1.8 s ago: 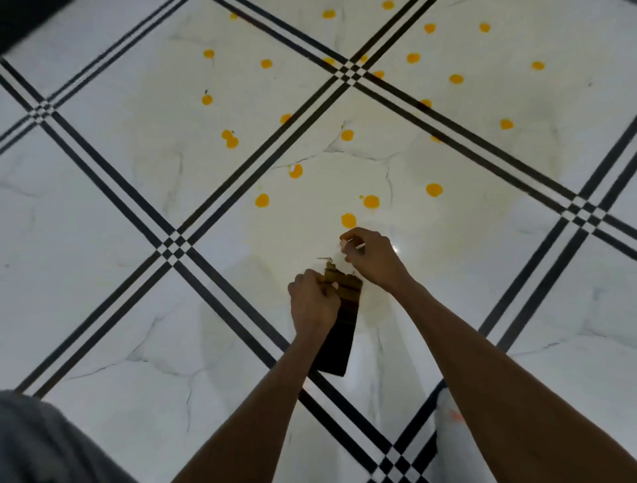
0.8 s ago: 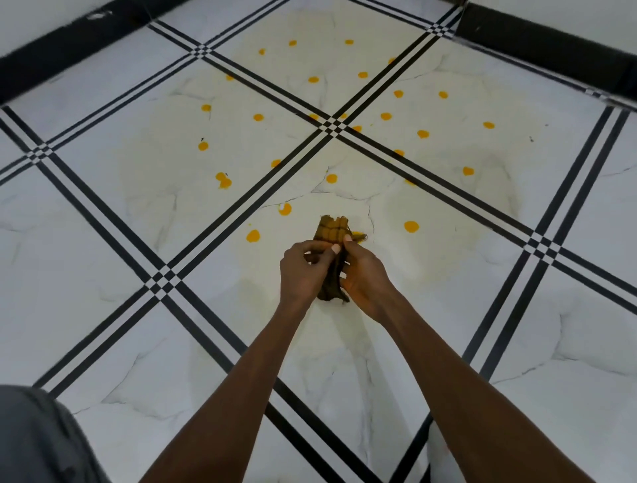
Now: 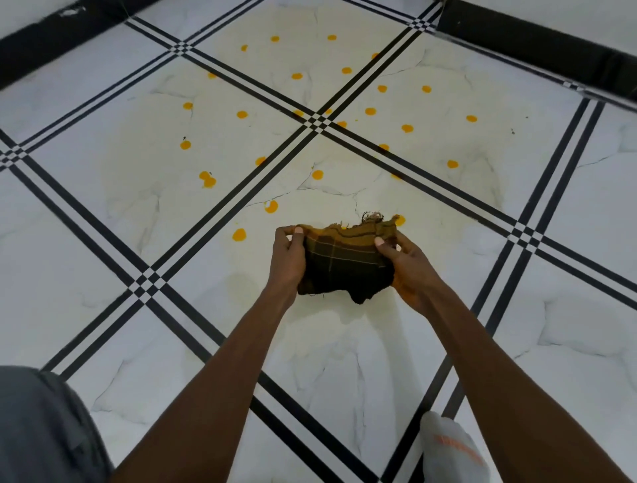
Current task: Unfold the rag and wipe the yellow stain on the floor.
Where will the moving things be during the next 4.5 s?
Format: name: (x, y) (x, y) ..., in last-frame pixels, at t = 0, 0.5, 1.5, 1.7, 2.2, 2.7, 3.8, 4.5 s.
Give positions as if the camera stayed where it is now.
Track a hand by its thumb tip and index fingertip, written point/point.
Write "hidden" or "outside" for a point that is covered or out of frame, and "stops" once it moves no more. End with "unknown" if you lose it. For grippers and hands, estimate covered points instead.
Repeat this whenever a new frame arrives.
brown and black plaid rag: (345, 260) (392, 213) (352, 269) (357, 266) (362, 270) (359, 260) (273, 247) (328, 240)
left hand: (295, 228)/(302, 229) (297, 255)/(297, 253) (310, 259)/(315, 258) (364, 260)/(362, 258) (354, 255)/(350, 257) (253, 275)/(250, 267) (213, 251)/(199, 235) (218, 249)/(199, 236)
right hand: (377, 242)/(371, 233) (370, 224)/(371, 217) (397, 261)/(405, 245) (387, 259)/(397, 247) (407, 255)/(407, 252) (351, 264)/(364, 237) (267, 258)/(256, 232) (308, 247)/(311, 222)

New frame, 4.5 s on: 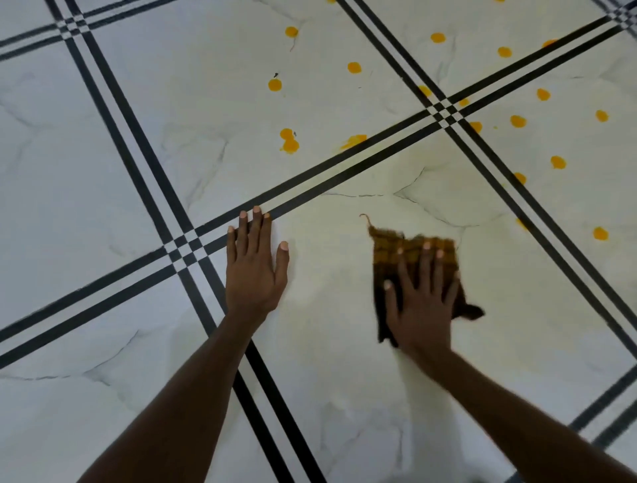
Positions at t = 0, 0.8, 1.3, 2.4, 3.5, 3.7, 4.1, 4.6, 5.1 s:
brown and black plaid rag: (416, 281) (380, 221) (421, 253) (472, 204) (468, 218) (483, 160) (463, 203) (465, 216) outside
left hand: (281, 242)/(262, 214) (288, 248)/(263, 217) (370, 252)/(367, 219) (418, 236)/(395, 204) (408, 197)/(398, 180) (409, 196)/(399, 178) (427, 185)/(408, 177) (487, 197)/(485, 182) (626, 155)/(628, 137)
right hand: (389, 280)/(402, 248) (363, 224)/(371, 193) (410, 254)/(414, 221) (460, 204)/(463, 179) (460, 224)/(454, 193) (472, 155)/(477, 138) (482, 196)/(477, 172) (508, 215)/(509, 214) outside

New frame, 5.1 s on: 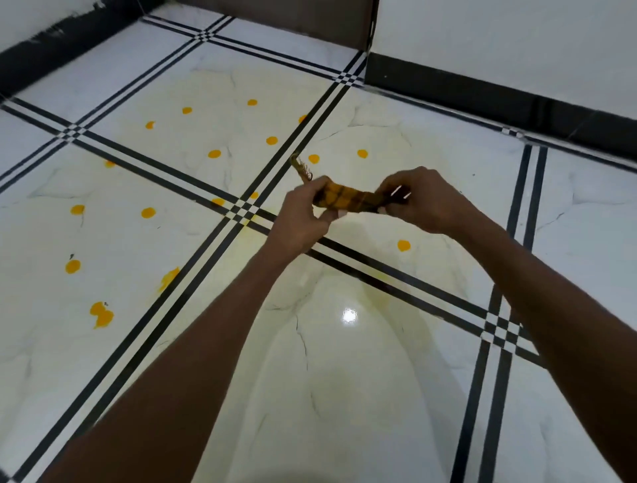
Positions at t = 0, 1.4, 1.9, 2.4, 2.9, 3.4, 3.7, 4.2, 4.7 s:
brown and black plaid rag: (348, 198) (344, 273) (287, 216) (303, 190) (330, 214) (320, 196) (314, 173) (343, 151) (404, 158)
left hand: (341, 212)/(334, 199) (264, 264)/(256, 244) (255, 254)/(243, 232) (255, 253)/(242, 232) (254, 253)/(242, 232) (264, 232)/(257, 217) (286, 221)/(279, 201) (287, 218)/(280, 195) (286, 220)/(281, 196)
right hand: (382, 210)/(375, 201) (334, 280)/(325, 253) (272, 223)/(267, 206) (286, 194)/(285, 175) (318, 219)/(313, 199) (304, 199)/(298, 183) (304, 179)/(293, 164) (324, 145)/(330, 132) (385, 151)/(394, 138)

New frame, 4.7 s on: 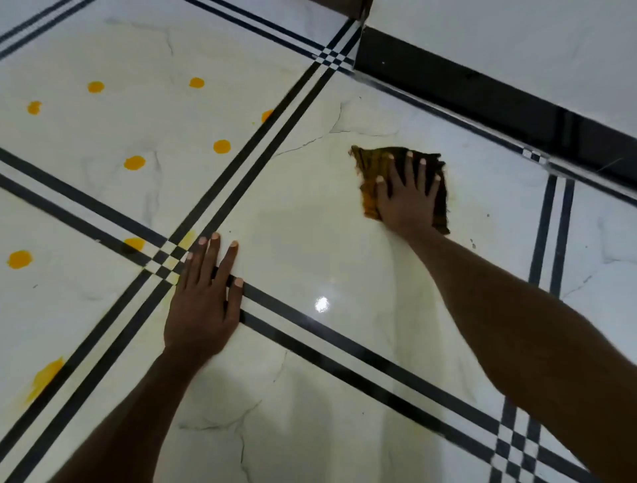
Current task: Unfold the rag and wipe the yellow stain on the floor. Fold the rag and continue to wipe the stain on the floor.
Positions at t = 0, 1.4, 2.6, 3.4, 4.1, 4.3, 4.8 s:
brown and black plaid rag: (403, 187) (299, 267) (243, 306) (308, 274) (346, 252) (382, 225) (364, 222)
left hand: (235, 280)/(229, 242) (233, 277)/(226, 243) (154, 330)/(141, 303) (301, 264)/(268, 244) (367, 233)/(360, 218) (405, 199)/(387, 208) (375, 192)/(357, 202)
right hand: (380, 177)/(391, 156) (278, 277)/(267, 243) (227, 323)/(201, 299) (325, 237)/(317, 217) (374, 194)/(346, 219) (396, 202)/(380, 200) (380, 206)/(375, 192)

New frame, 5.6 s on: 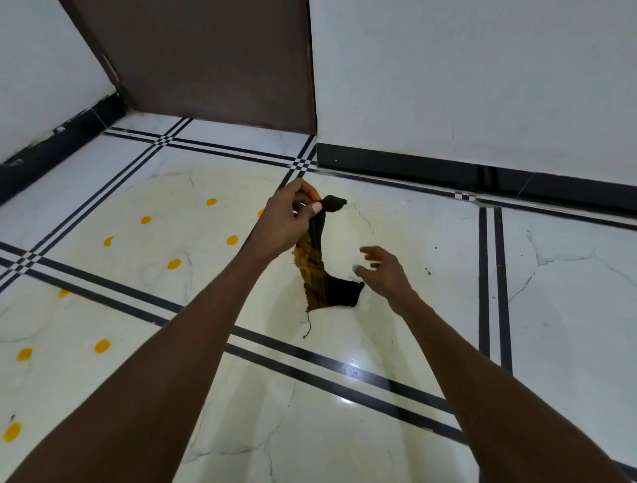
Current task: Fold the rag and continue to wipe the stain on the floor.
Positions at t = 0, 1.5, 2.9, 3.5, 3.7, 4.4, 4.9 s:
brown and black plaid rag: (317, 263) (325, 261) (327, 257) (299, 212) (235, 89) hidden hidden
left hand: (317, 204)/(316, 202) (291, 237)/(286, 241) (297, 240)/(296, 236) (257, 151)/(261, 169) (162, 5)/(180, 49) unknown
right hand: (354, 267)/(362, 250) (344, 233)/(353, 236) (348, 231)/(357, 223) (330, 171)/(317, 180) (289, 63)/(272, 90) unknown

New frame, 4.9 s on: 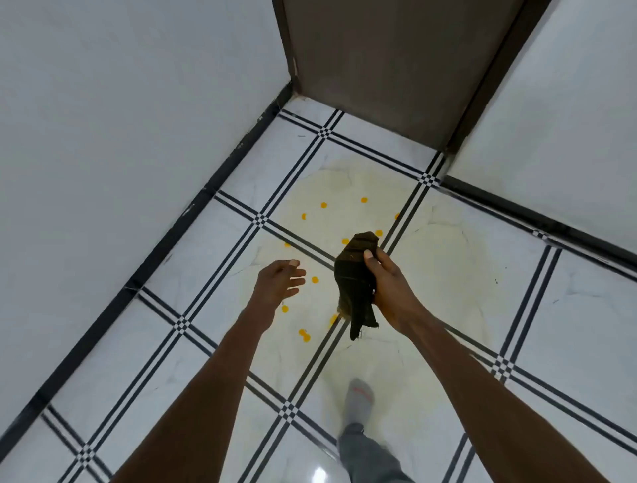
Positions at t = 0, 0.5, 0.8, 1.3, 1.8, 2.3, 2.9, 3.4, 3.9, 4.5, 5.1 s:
brown and black plaid rag: (356, 279) (304, 290) (291, 306) (316, 320) (309, 336) (313, 333) (306, 302) (298, 283) (323, 289) (314, 274) (294, 270)
left hand: (295, 263)/(300, 266) (260, 283)/(266, 286) (265, 294)/(270, 296) (304, 306)/(308, 308) (311, 294)/(315, 296) (277, 291)/(280, 290) (266, 288)/(266, 281) (265, 287)/(265, 279) (263, 286)/(263, 278) (254, 277)/(253, 268) (256, 274)/(255, 262)
right hand: (368, 252)/(357, 243) (311, 281)/(314, 271) (301, 298)/(301, 290) (328, 311)/(326, 306) (297, 330)/(302, 339) (307, 328)/(316, 318) (295, 299)/(304, 286) (286, 281)/(294, 269) (311, 282)/(323, 272) (301, 268)/(312, 258) (282, 266)/(290, 255)

